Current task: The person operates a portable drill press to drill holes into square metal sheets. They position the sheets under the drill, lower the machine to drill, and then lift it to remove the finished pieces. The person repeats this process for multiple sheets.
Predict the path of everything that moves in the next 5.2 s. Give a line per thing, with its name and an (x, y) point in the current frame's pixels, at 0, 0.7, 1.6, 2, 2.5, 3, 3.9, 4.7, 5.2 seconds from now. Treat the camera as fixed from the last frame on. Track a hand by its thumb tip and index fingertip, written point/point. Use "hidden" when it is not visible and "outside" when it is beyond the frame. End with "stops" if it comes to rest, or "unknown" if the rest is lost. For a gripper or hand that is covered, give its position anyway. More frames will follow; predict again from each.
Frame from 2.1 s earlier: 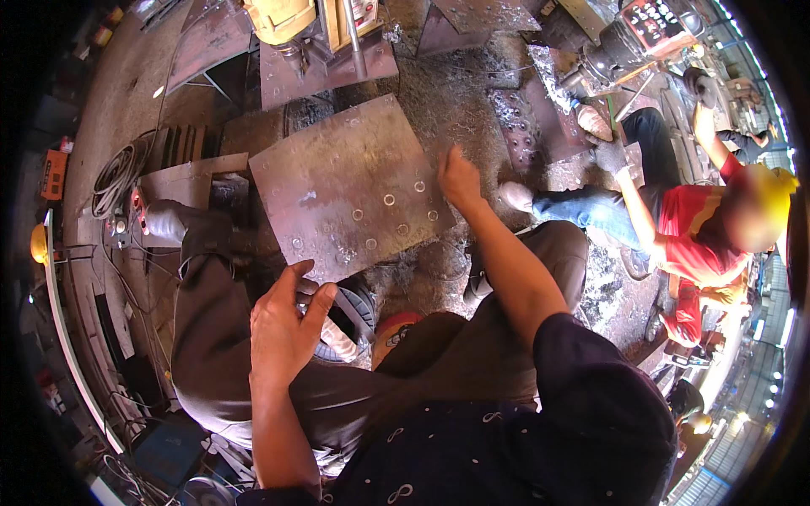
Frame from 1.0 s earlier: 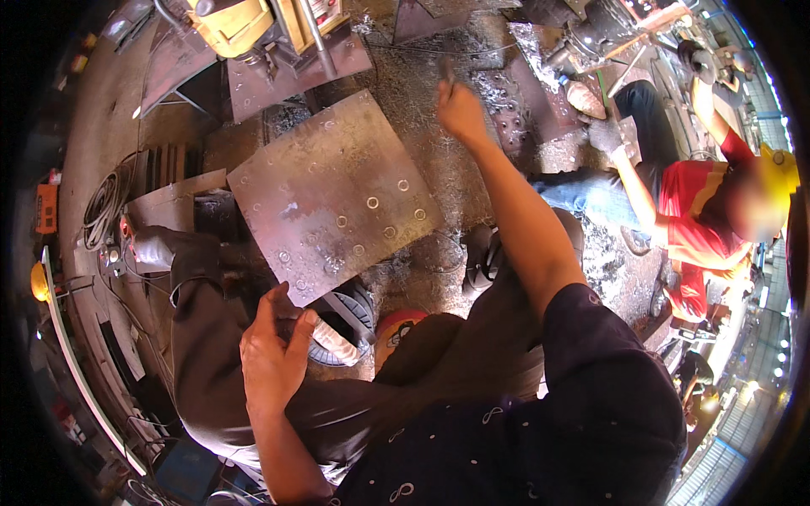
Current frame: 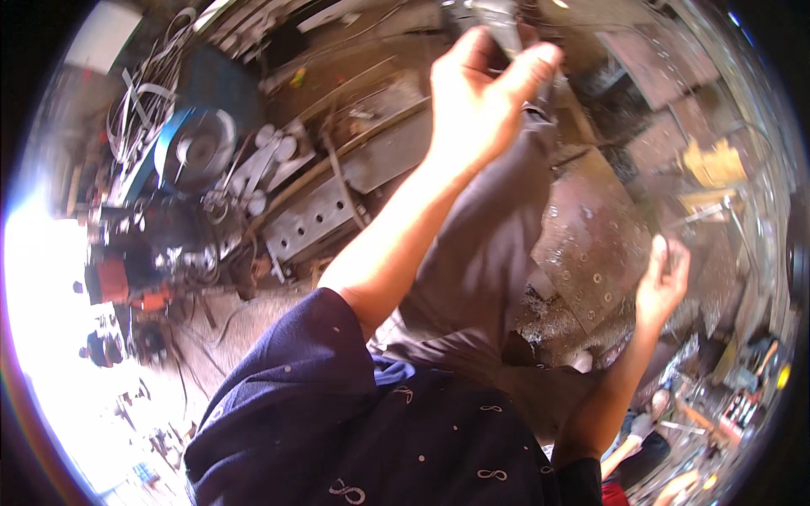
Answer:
square steel plate with circle marks: (585, 247) (585, 247) (592, 239) (600, 240) (600, 239) (593, 239) (593, 240) (586, 243) (583, 242)
left hand: (557, 54)/(532, 42) (349, 213)/(337, 218) (579, 113)/(570, 98) (614, 184)/(605, 169) (615, 183)/(602, 169) (611, 179)/(597, 164) (555, 180)/(529, 170) (536, 204)/(511, 201) (525, 196)/(516, 197)
right hand: (658, 240)/(661, 240) (536, 331)/(538, 328) (572, 315)/(563, 314) (586, 310)/(572, 308) (579, 316)/(570, 314) (585, 320)/(575, 320) (638, 269)/(630, 284) (620, 275)/(612, 280) (620, 281)/(610, 282)

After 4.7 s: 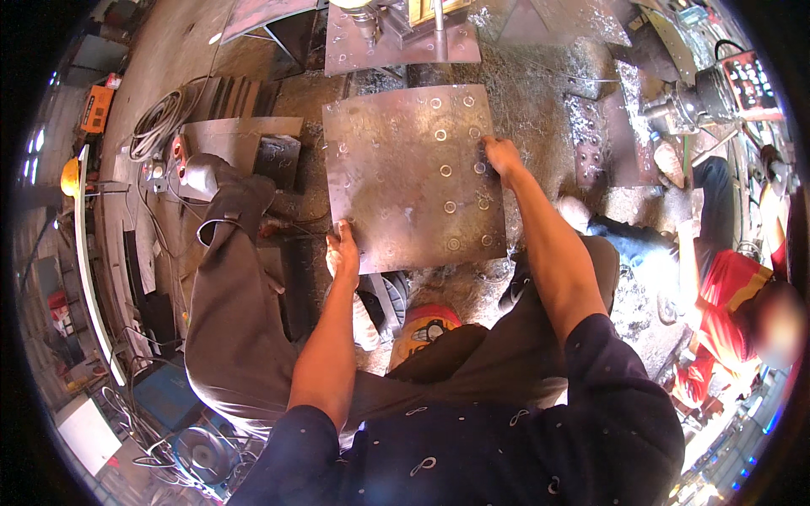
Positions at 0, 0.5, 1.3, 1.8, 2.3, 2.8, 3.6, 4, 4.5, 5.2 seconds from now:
flat metal strip: (382, 297) (382, 297) (382, 297) (382, 297) (382, 297) (383, 290) (453, 192) (471, 153) (491, 110) (485, 143)
left hand: (340, 221)/(334, 235) (333, 222)/(335, 225) (347, 150)/(332, 143) (213, 172)/(205, 173) (111, 230)/(118, 218) (102, 253)/(109, 239) (132, 202)/(142, 201) (160, 181)/(169, 180) (145, 194)/(160, 196) (156, 189)/(165, 184)
right hand: (484, 139)/(488, 146) (492, 141)/(489, 150) (546, 160)/(544, 159) (509, 190)/(511, 185) (390, 325)/(401, 314) (387, 299)/(395, 291) (480, 205)/(476, 194) (418, 185)/(409, 171) (503, 132)/(504, 120) (489, 165)/(494, 155)

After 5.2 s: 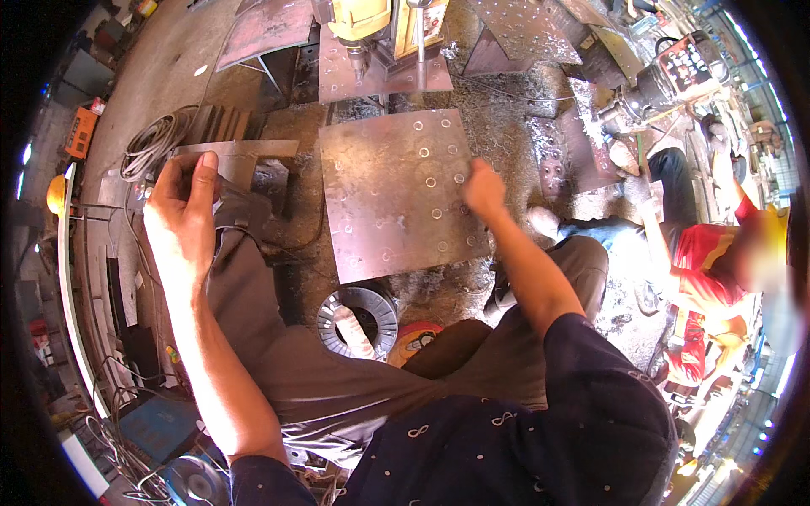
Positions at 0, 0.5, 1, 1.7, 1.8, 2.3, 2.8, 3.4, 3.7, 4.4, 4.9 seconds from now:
flat metal strip: (466, 158) (375, 239) (385, 247) stops
yellow portable drill press: (390, 29) (390, 29) (390, 29) (402, 14) (422, 14) (412, 30) (425, 31) (412, 43) (426, 46) (414, 43) (422, 38)
left hand: (208, 152)/(207, 158) (257, 158)/(248, 161) (299, 174)/(284, 165) (349, 122)/(338, 127) (384, 86)/(372, 99) (379, 59)/(368, 64) (383, 54)/(367, 56) (365, 53)/(354, 54) (366, 36)/(360, 36) (359, 34)/(344, 39) (374, 29)/(357, 34)
right hand: (470, 178)/(474, 170) (399, 262)/(393, 249) outside (445, 67)/(455, 66) (425, 74)/(436, 73) outside outside/(420, 2) outside outside outside (409, 110)/(436, 102)

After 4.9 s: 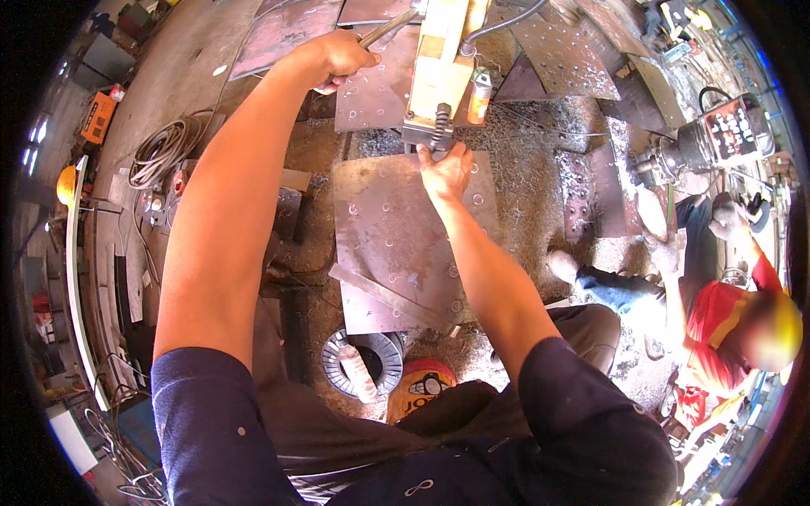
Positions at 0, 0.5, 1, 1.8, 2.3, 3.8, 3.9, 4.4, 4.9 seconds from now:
yellow portable drill press: (443, 66) (438, 59) (437, 61) (436, 62) (442, 82) (394, 127) (419, 148) (394, 139) (388, 156)
left hand: (387, 62)/(367, 65) (374, 58)/(353, 65) (382, 76)/(363, 82) (376, 98)/(367, 100) (372, 144)/(357, 140) (553, 213)/(455, 181) (461, 118)/(381, 98) (421, 202)/(360, 197) (318, 152)/(279, 157)
right hand: (425, 152)/(454, 145) (456, 151)/(460, 147) (485, 104)/(492, 94) (431, 7)/(437, 24) (435, 36)/(445, 51) (548, 169)/(551, 162) (529, 183)/(532, 176) (525, 152)/(526, 149) (491, 199)/(492, 190)

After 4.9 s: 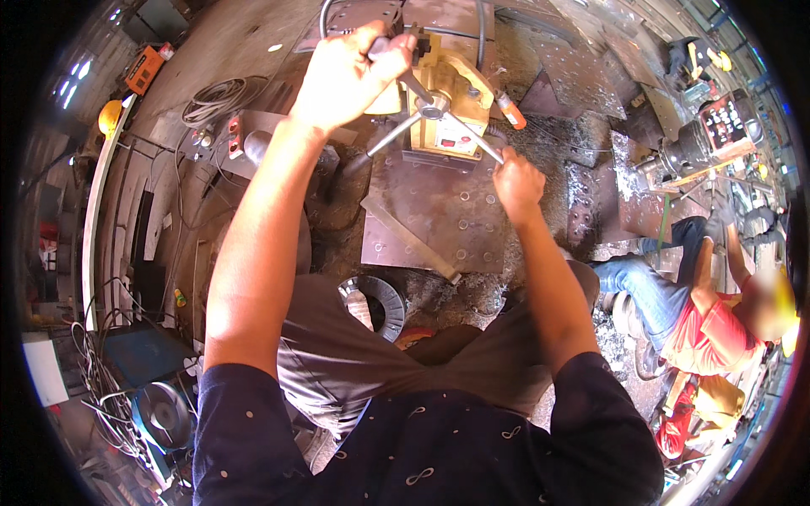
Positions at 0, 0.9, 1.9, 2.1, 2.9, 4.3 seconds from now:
yellow portable drill press: (437, 99) (440, 92) (415, 90) (430, 87) (428, 86) (427, 77)
left hand: (418, 49)/(388, 58) (418, 51)/(383, 58) (402, 59)/(376, 62) (407, 51)/(383, 54) (396, 61)/(374, 62) (446, 179)/(438, 184)
right hand: (506, 160)/(508, 154) (520, 137)/(529, 133) (478, 139)/(502, 124) (513, 130)/(533, 130) (513, 125)/(535, 131) (512, 118)/(533, 122)

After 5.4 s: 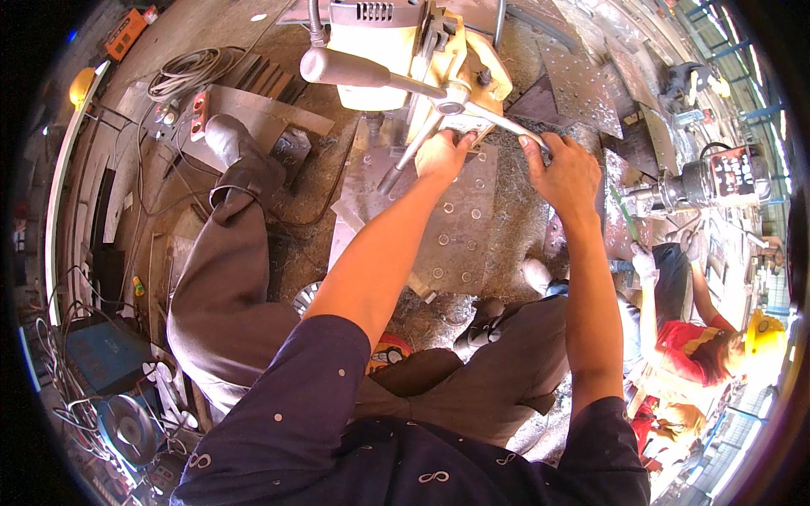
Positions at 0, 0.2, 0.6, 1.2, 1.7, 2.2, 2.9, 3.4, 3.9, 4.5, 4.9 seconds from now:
plastic squirt bottle: hidden hidden hidden hidden hidden (312, 335) (359, 310) (404, 285) (391, 284) (400, 278) (398, 289)
left hand: (476, 137)/(451, 148) (476, 137)/(451, 147) (475, 137)/(453, 146) (354, 218)/(350, 228) (371, 249)/(362, 238) (284, 264)/(274, 240) (284, 274)/(278, 266) (360, 45)/(319, 41) (400, 101)/(334, 104) (390, 97)/(333, 104) (387, 97)/(337, 101)
right hand: (525, 142)/(546, 147) (525, 141)/(546, 147) (527, 143)/(547, 149) (485, 156)/(499, 141) (369, 324)/(376, 313) (316, 337)/(321, 321) (310, 320)/(313, 293) (387, 269)/(394, 258) (373, 267)/(381, 255) (380, 280)/(393, 246) (377, 285)/(395, 258)

